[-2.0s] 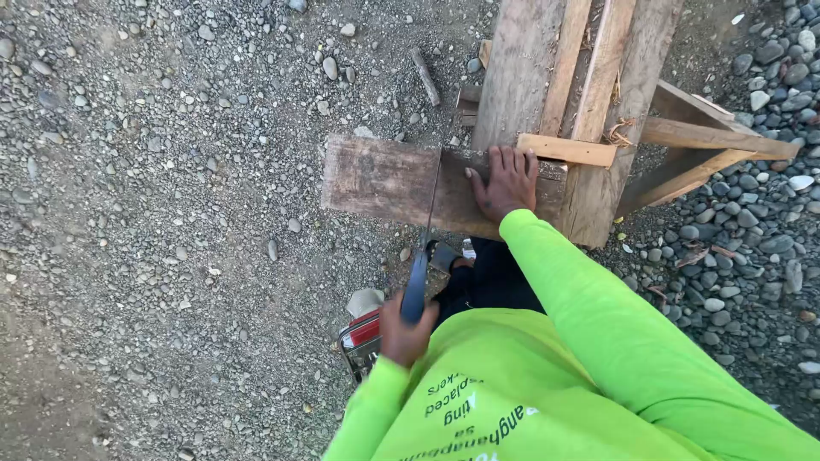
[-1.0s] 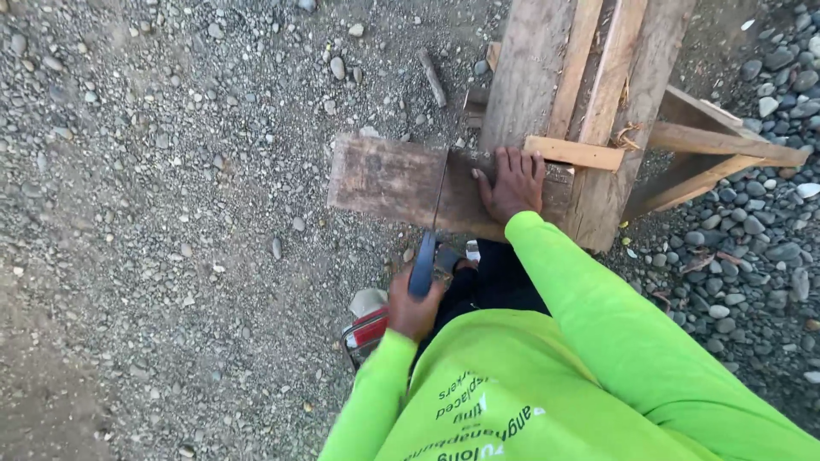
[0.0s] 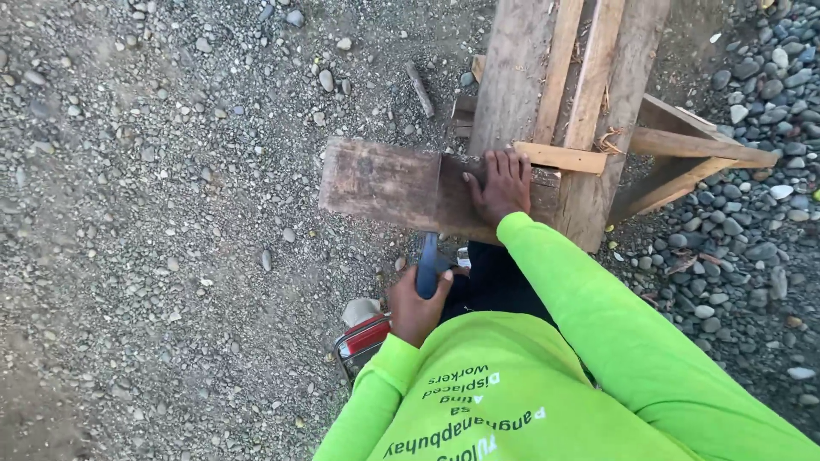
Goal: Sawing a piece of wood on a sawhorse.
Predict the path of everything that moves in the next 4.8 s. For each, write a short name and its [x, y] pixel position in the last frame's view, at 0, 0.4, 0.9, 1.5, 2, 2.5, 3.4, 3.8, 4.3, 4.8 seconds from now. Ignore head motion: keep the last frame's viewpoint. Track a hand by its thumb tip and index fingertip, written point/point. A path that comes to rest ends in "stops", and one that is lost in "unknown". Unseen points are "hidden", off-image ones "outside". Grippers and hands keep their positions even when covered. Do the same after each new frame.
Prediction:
hand saw with black handle: [432, 228] [427, 213] [409, 307] [435, 165] [411, 282] [435, 161] [419, 221] [439, 153] [407, 300] [433, 169]
left hand: [448, 275]/[436, 277] [446, 252]/[433, 263] [416, 379]/[406, 369] [448, 205]/[434, 207] [415, 354]/[403, 353] [449, 200]/[425, 193] [427, 267]/[411, 245] [445, 194]/[435, 187] [401, 381]/[385, 341] [439, 211]/[427, 204]

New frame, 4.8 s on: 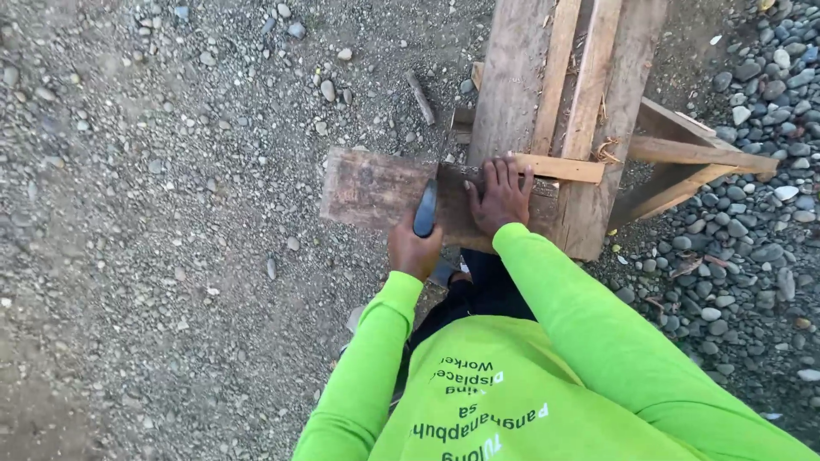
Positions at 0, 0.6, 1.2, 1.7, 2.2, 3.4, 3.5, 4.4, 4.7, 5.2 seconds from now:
hand saw with black handle: [432, 181] [407, 313] [436, 172] [409, 298] [435, 174] [438, 158] [438, 161] [436, 169] [436, 187] [413, 278]
left hand: [438, 220]/[425, 214] [405, 392]/[386, 353] [436, 224]/[423, 203] [409, 370]/[391, 336] [440, 223]/[427, 213] [445, 197]/[431, 179] [443, 206]/[428, 184] [436, 222]/[425, 205] [440, 232]/[427, 206] [414, 345]/[395, 315]

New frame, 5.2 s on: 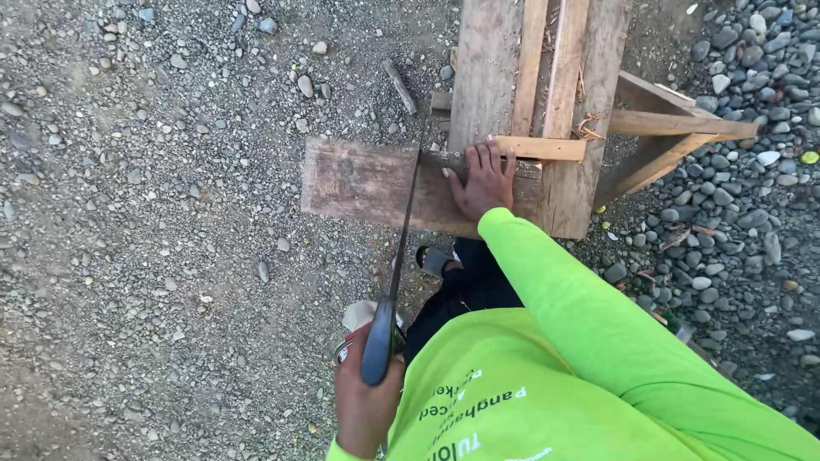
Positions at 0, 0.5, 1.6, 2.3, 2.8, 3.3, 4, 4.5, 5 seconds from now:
hand saw with black handle: [393, 284] [418, 162] [410, 180] [401, 295] [416, 173] [397, 290] [416, 180] [407, 218] [418, 167]
left hand: [398, 350]/[379, 322] [422, 211]/[409, 193] [418, 220]/[406, 201] [405, 372]/[382, 331] [424, 212]/[410, 194] [399, 366]/[385, 337] [425, 226]/[411, 207] [418, 263]/[405, 253] [436, 185]/[409, 164]
right hand: [447, 171]/[470, 147] [449, 174]/[473, 146] [484, 143]/[532, 131] [489, 142]/[533, 130] [474, 145]/[532, 130] stops

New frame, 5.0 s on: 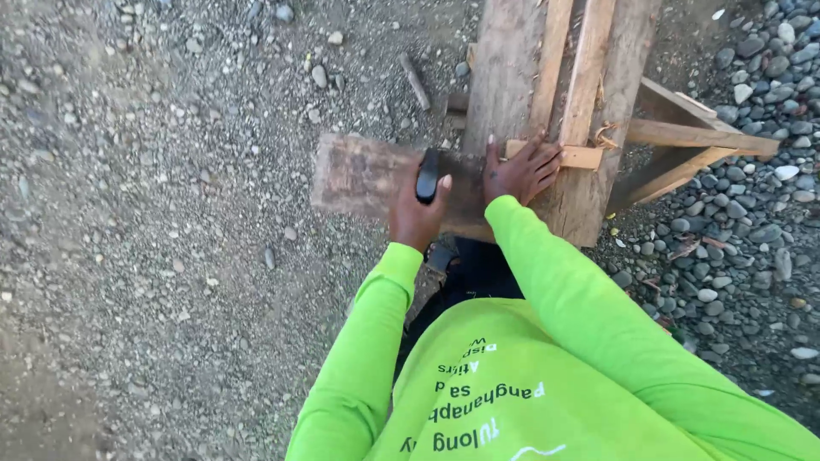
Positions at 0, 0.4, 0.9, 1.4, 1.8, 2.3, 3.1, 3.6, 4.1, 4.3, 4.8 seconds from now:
hand saw with black handle: [430, 159] [443, 139] [434, 149] [441, 123] [449, 115] [437, 86] [383, 52] [374, 64] [369, 108] [361, 144] [391, 197]
short dark weathered wooden plank: [432, 188] [434, 180] [429, 177] [440, 174] [442, 173] [435, 173] [458, 138] [460, 136] [443, 167] [430, 186] [448, 210]
left hand: [447, 178]/[422, 155] [456, 165]/[438, 137] [445, 177]/[429, 141] [440, 170]/[426, 139] [446, 145]/[435, 116] [449, 78]/[440, 75] [368, 74]/[340, 45] [353, 98]/[324, 71] [360, 160]/[324, 131] [358, 199]/[332, 173] [391, 259]/[372, 238]
right hand: [491, 139]/[548, 131] [500, 134]/[549, 129] [492, 151]/[536, 126] [478, 225]/[487, 159] [495, 216]/[484, 180] [514, 214]/[483, 160] [537, 158]/[516, 135] [537, 152]/[522, 124] [516, 211]/[499, 160] [500, 242]/[487, 186] [506, 266]/[494, 225]

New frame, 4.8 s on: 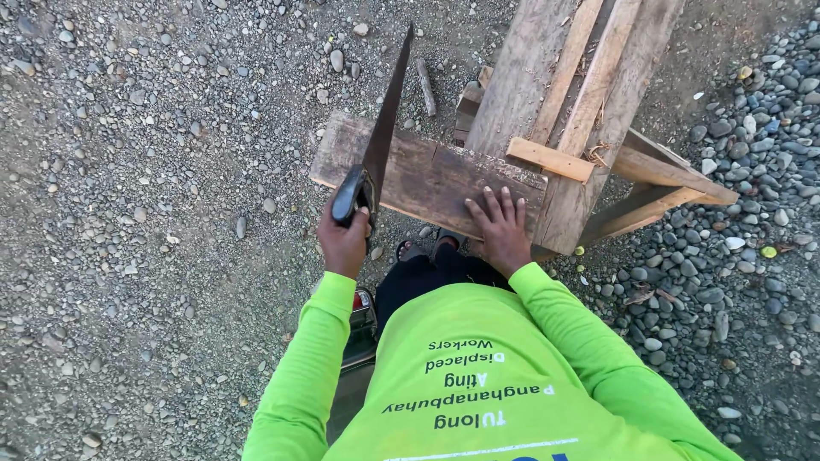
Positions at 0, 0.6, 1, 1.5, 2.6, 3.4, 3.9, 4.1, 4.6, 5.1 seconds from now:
hand saw with black handle: [377, 147] [432, 153] [426, 173] [429, 171] [409, 225] [440, 144] [437, 151] [431, 153] [428, 161] [428, 164]
left hand: [365, 210]/[350, 186] [414, 216]/[401, 190] [423, 220]/[407, 189] [432, 213]/[418, 184] [405, 286]/[390, 248] [445, 174]/[433, 160] [442, 184]/[429, 162] [435, 189]/[424, 163] [427, 201]/[421, 181] [428, 202]/[420, 181]
right hand: [473, 245]/[468, 200] [469, 235]/[473, 193] [530, 165]/[565, 181] [531, 159]/[558, 188] [528, 151]/[553, 185] [525, 158]/[559, 189] [464, 167]/[482, 158] [462, 164]/[481, 163] [465, 164]/[484, 163] [460, 153]/[477, 160]

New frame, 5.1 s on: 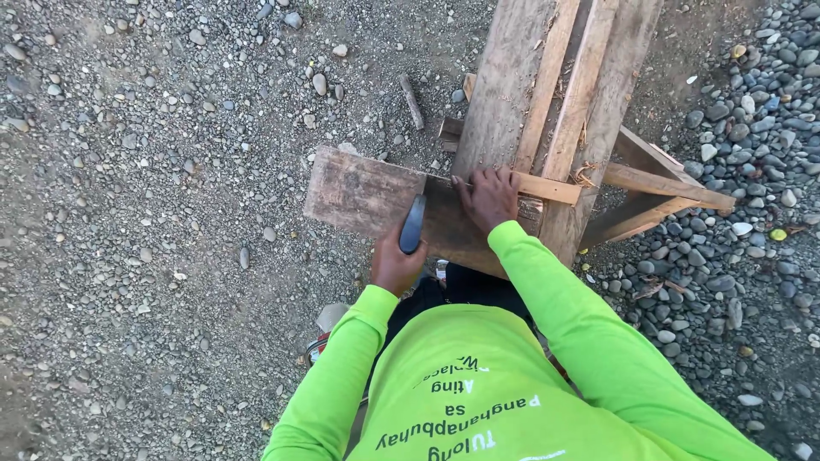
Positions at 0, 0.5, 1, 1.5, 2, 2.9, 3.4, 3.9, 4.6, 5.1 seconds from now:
hand saw with black handle: [420, 199] [423, 190] [428, 195] [438, 199] [429, 158] [415, 195] [420, 178] [422, 201] [419, 234] [412, 273]
left hand: [424, 239]/[414, 217] [430, 232]/[417, 203] [435, 241]/[420, 215] [440, 248]/[425, 215] [430, 222]/[420, 201] [413, 249]/[405, 237] [419, 232]/[414, 224] [419, 259]/[415, 237] [421, 286]/[407, 253] [410, 338]/[394, 300]
right hand: [453, 179]/[473, 182] [460, 167]/[482, 170] [503, 183]/[513, 172] [496, 188]/[514, 180] [485, 176]/[506, 167] [471, 222]/[497, 199] [475, 186]/[509, 162] [468, 191]/[501, 160] [487, 173]/[522, 154] [485, 168]/[521, 150]

